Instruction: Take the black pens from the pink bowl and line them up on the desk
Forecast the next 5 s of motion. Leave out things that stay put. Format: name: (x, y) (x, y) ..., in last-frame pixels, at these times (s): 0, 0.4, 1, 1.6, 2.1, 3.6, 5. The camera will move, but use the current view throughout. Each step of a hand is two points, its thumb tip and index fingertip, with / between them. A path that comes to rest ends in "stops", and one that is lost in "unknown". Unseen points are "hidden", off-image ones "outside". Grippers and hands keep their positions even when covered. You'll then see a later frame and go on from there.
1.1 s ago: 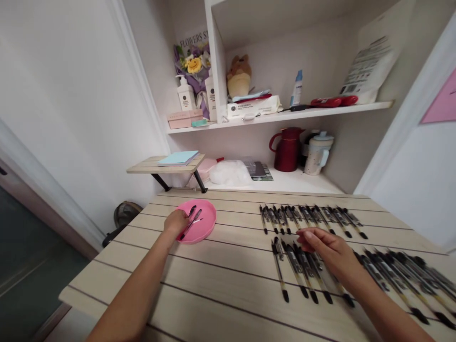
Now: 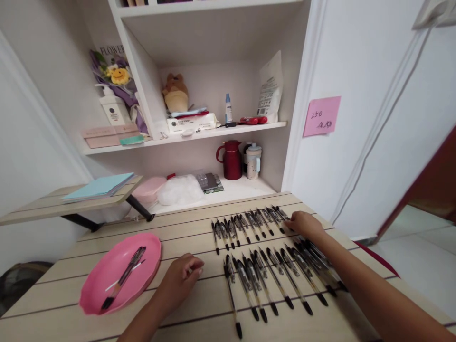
black pen with clear barrel: (284, 219) (273, 210) (212, 247) (219, 252) (236, 277) (249, 277) (254, 274)
thin pen refill: hidden hidden (288, 217) (293, 217) (264, 254) hidden hidden
left hand: (200, 270)/(205, 272) (211, 263)/(214, 258) (214, 248)/(217, 251) (220, 255)/(225, 260) (241, 274)/(248, 286) (248, 281)/(255, 292) (249, 281)/(257, 292)
right hand: (288, 223)/(292, 226) (276, 221)/(279, 227) (284, 213)/(287, 218) (299, 215)/(300, 218) (264, 243)/(262, 243) (261, 261)/(257, 257) (262, 260)/(257, 261)

